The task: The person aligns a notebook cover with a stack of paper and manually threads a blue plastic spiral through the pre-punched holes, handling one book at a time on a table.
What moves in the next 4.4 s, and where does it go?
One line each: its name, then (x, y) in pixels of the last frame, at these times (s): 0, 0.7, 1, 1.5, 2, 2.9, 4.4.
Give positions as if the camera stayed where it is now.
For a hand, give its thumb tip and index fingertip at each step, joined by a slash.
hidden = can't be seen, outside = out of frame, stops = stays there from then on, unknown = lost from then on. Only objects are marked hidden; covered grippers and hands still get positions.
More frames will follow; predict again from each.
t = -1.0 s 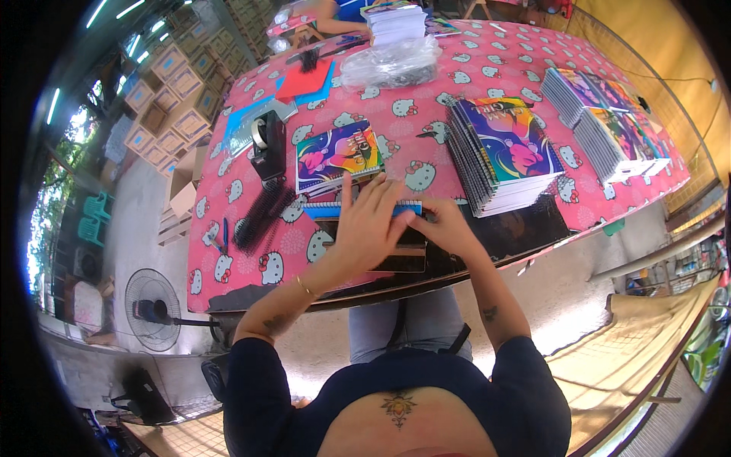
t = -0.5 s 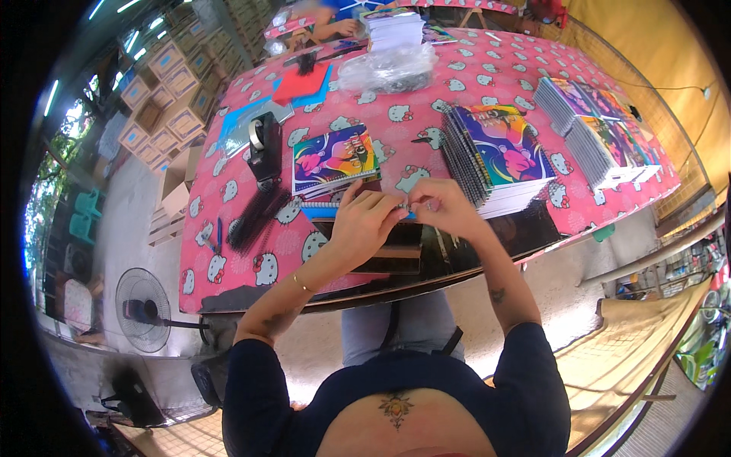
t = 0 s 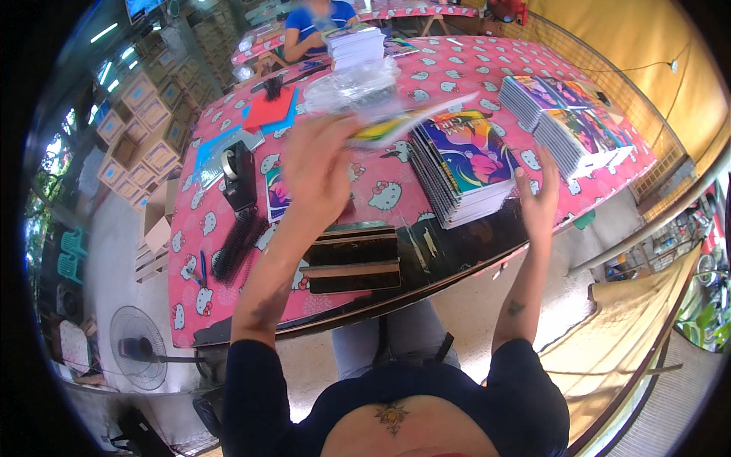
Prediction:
colorful spiral notebook: (400, 122) (471, 146) stops
colorful notebook with punched pages: (286, 190) (286, 190) (300, 183) (306, 221) (291, 222) (293, 241) (327, 234)
loose punched notebook cover: hidden hidden hidden hidden (359, 187) (304, 113) (308, 172)
left hand: (347, 144)/(357, 121) (433, 173)/(451, 162) (302, 212)/(304, 199) (347, 188)/(356, 175) (310, 180)/(324, 161) (293, 157)/(290, 151) (301, 249)/(295, 235)
right hand: (521, 169)/(540, 146) (524, 172)/(528, 151) (542, 186)/(544, 169) (398, 224)/(400, 206) (386, 229)/(391, 206) (387, 223)/(388, 196) (380, 234)/(391, 203)

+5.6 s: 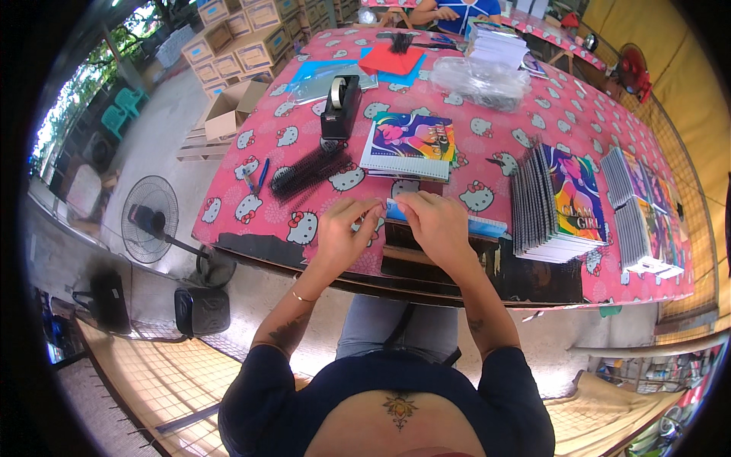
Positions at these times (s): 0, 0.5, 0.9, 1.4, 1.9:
left hand: (375, 212)/(377, 201) (398, 216)/(394, 183) (409, 240)/(395, 193) (418, 230)/(411, 182) (425, 233)/(418, 187)
right hand: (402, 207)/(404, 202) (419, 212)/(420, 208) (426, 216)/(424, 206) (442, 224)/(441, 212) (441, 227)/(446, 197)

